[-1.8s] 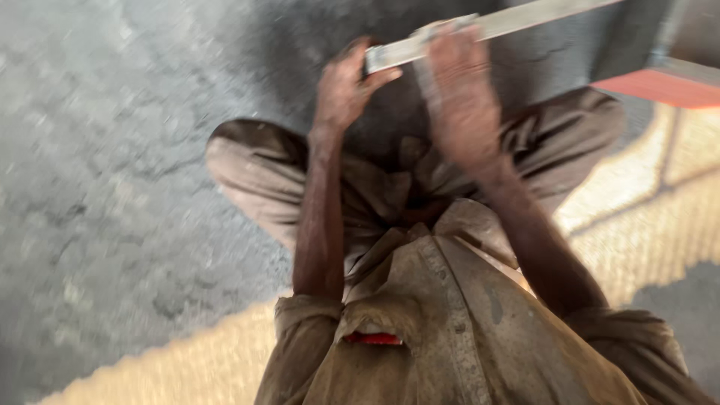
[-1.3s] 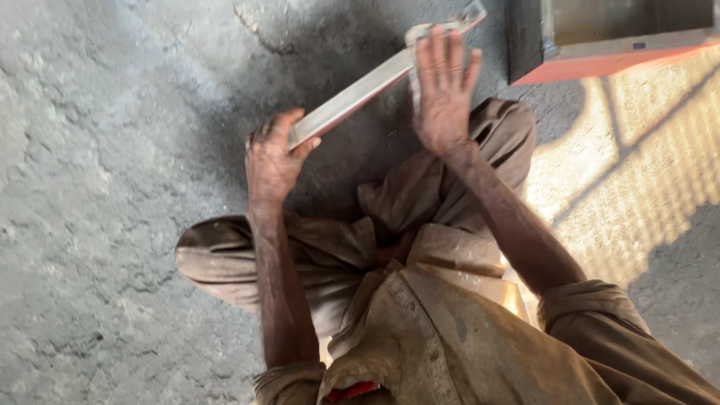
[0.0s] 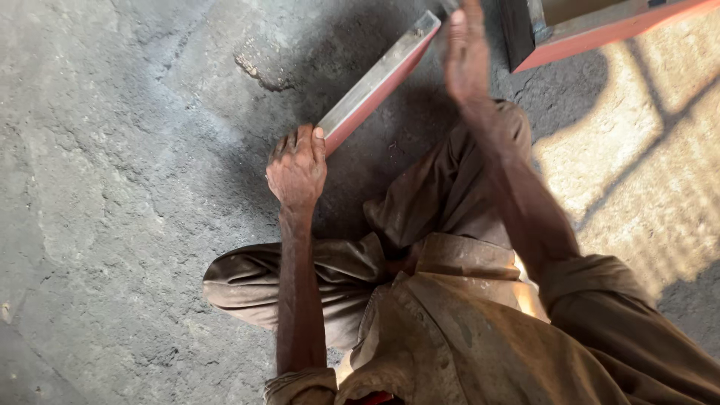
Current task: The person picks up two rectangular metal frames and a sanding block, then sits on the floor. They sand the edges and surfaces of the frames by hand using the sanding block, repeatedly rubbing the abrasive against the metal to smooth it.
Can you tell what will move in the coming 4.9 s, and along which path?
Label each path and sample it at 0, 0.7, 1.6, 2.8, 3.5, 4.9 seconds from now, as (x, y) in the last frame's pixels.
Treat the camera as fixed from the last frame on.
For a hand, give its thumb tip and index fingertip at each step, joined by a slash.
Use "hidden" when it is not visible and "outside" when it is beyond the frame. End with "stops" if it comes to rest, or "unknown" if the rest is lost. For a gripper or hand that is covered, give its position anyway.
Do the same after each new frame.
red-faced rectangular metal panel: (369, 92) (349, 102) (326, 110) (349, 106) (357, 111) (350, 122)
grey sanding block: (452, 20) (497, 84) (414, 55) (375, 96) (446, 82) (437, 97)
left hand: (319, 130)/(310, 130) outside/(414, 16) (297, 91)/(313, 93) (319, 92)/(334, 95) (334, 97)/(345, 101) (303, 126)/(320, 127)
right hand: (448, 32)/outside (515, 87)/(509, 61) (409, 81)/(385, 31) (388, 125)/(377, 77) (451, 104)/(441, 57) (431, 128)/(424, 82)

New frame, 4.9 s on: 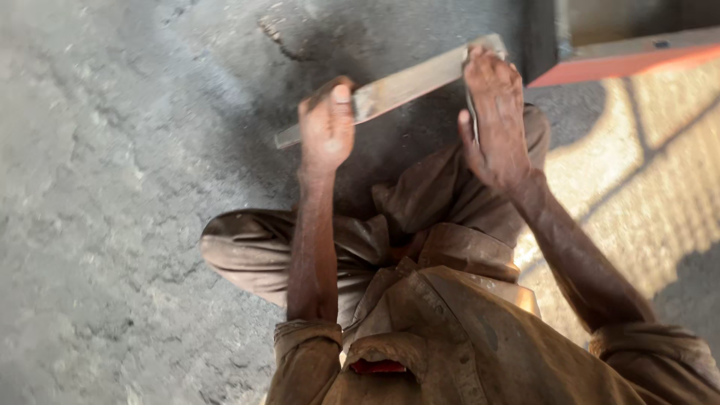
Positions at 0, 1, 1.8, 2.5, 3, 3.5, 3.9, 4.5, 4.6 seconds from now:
red-faced rectangular metal panel: (391, 92) (396, 95) (401, 102) (401, 97) (400, 108) (396, 103) (408, 98) (388, 99) (389, 101)
grey sanding block: (477, 84) (455, 100) (404, 124) (466, 80) (402, 117) (411, 117) (493, 83) (414, 108) (416, 109)
left hand: (347, 85)/(357, 94) (333, 98)/(346, 107) (352, 98)/(363, 108) (325, 109)/(339, 118) (359, 106)/(360, 111) (336, 107)/(346, 116) (329, 112)/(339, 121) (309, 112)/(323, 121) (309, 114)/(326, 119)
right hand: (465, 114)/(467, 68) (449, 113)/(454, 67) (415, 160)/(402, 118) (448, 122)/(451, 80) (420, 144)/(426, 94) (436, 127)/(445, 82) (482, 105)/(493, 61) (429, 119)/(436, 77) (430, 118)/(437, 75)

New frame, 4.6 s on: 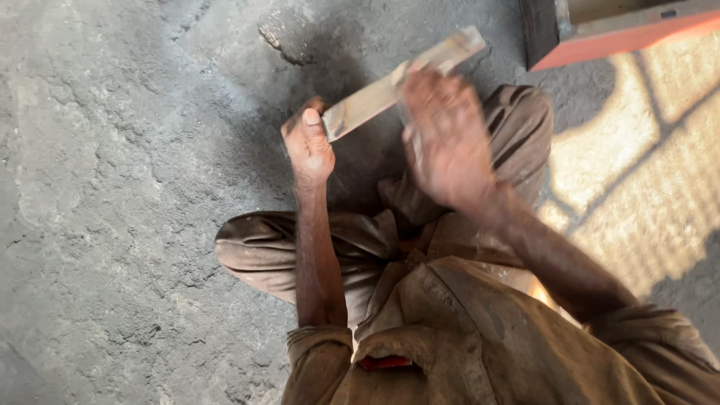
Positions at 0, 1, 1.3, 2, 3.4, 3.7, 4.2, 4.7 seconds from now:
red-faced rectangular metal panel: (386, 93) (332, 99) (337, 97) (328, 82) (347, 96) (344, 94) (350, 96) (364, 89)
grey sanding block: (414, 99) (392, 65) (366, 58) (460, 93) (402, 68) (429, 51) (389, 89) (457, 46)
left hand: (309, 112)/(326, 117) (233, 126)/(255, 115) (320, 75)/(293, 57) (357, 36)/(313, 25) (257, 127)/(286, 119) (262, 123)/(289, 116) (261, 123)/(289, 117) (270, 118)/(295, 115)
right hand: (429, 107)/(432, 64) (391, 88)/(386, 42) (366, 78)/(351, 34) (472, 96)/(474, 67) (416, 81)/(408, 42) (412, 82)/(404, 38) (415, 99)/(407, 57) (433, 84)/(429, 46)

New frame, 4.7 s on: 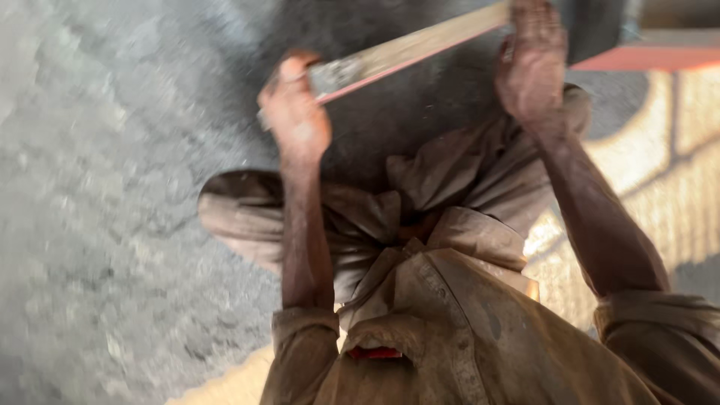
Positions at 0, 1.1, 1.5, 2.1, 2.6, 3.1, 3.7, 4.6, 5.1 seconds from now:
red-faced rectangular metal panel: (411, 51) (396, 55) (395, 50) (420, 40) (404, 32) (393, 27) (393, 24) (403, 36) (406, 39)
grey sanding block: (520, 23) (475, 53) (464, 61) (471, 47) (478, 28) (418, 13) (418, 34) (410, 10) (423, 22)
left hand: (292, 61)/(317, 62) (280, 50)/(314, 50) (268, 42)/(302, 49) (331, 19)/(341, 17) outside outside outside outside outside
right hand: (477, 62)/(487, 15) (477, 71)/(485, 61) (476, 74)/(483, 46) (455, 55)/(467, 4) (464, 48)/(454, 1) (419, 58)/(400, 2) (415, 66)/(395, 36) (433, 77)/(406, 24) (443, 82)/(419, 38)

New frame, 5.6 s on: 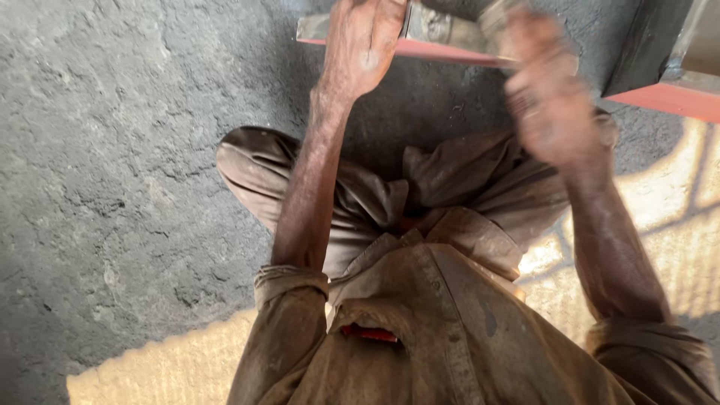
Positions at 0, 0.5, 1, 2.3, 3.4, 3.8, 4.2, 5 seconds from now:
red-faced rectangular metal panel: (441, 39) (435, 42) (434, 42) (425, 26) (440, 45) (459, 51) (470, 56) (469, 51)
grey sanding block: (509, 39) outside outside (446, 78) (468, 87) (433, 63) (440, 61) (406, 71)
left hand: outside/(403, 6) outside outside/(393, 6) outside (374, 3)/(395, 17) (361, 13)/(378, 34) (367, 27)/(384, 47) (357, 24)/(377, 51)
right hand: (517, 80)/(521, 27) (474, 21)/(428, 19) (491, 11)/(428, 26) (463, 68)/(439, 50) (481, 107)/(483, 66) (463, 97)/(480, 38) (469, 89)/(495, 40) (494, 91)/(516, 50)

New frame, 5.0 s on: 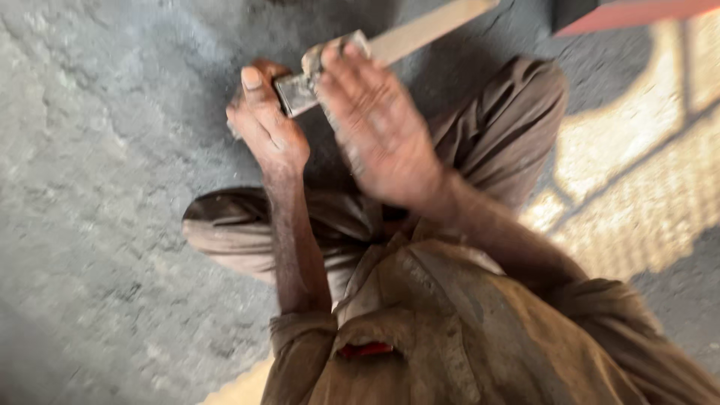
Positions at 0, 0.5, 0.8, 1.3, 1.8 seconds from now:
red-faced rectangular metal panel: (371, 56) (329, 83) (339, 75) (359, 53) (347, 52)
grey sanding block: (335, 81) (371, 80) (397, 79) outside outside
left hand: (245, 79)/(287, 85) (235, 97)/(266, 105) (263, 91)/(283, 88) (209, 88)/(261, 94) (198, 121)/(236, 112)
right hand: (429, 68)/(432, 24) (504, 38)/(504, 33) (398, 84)/(406, 43) (487, 4)/outside outside

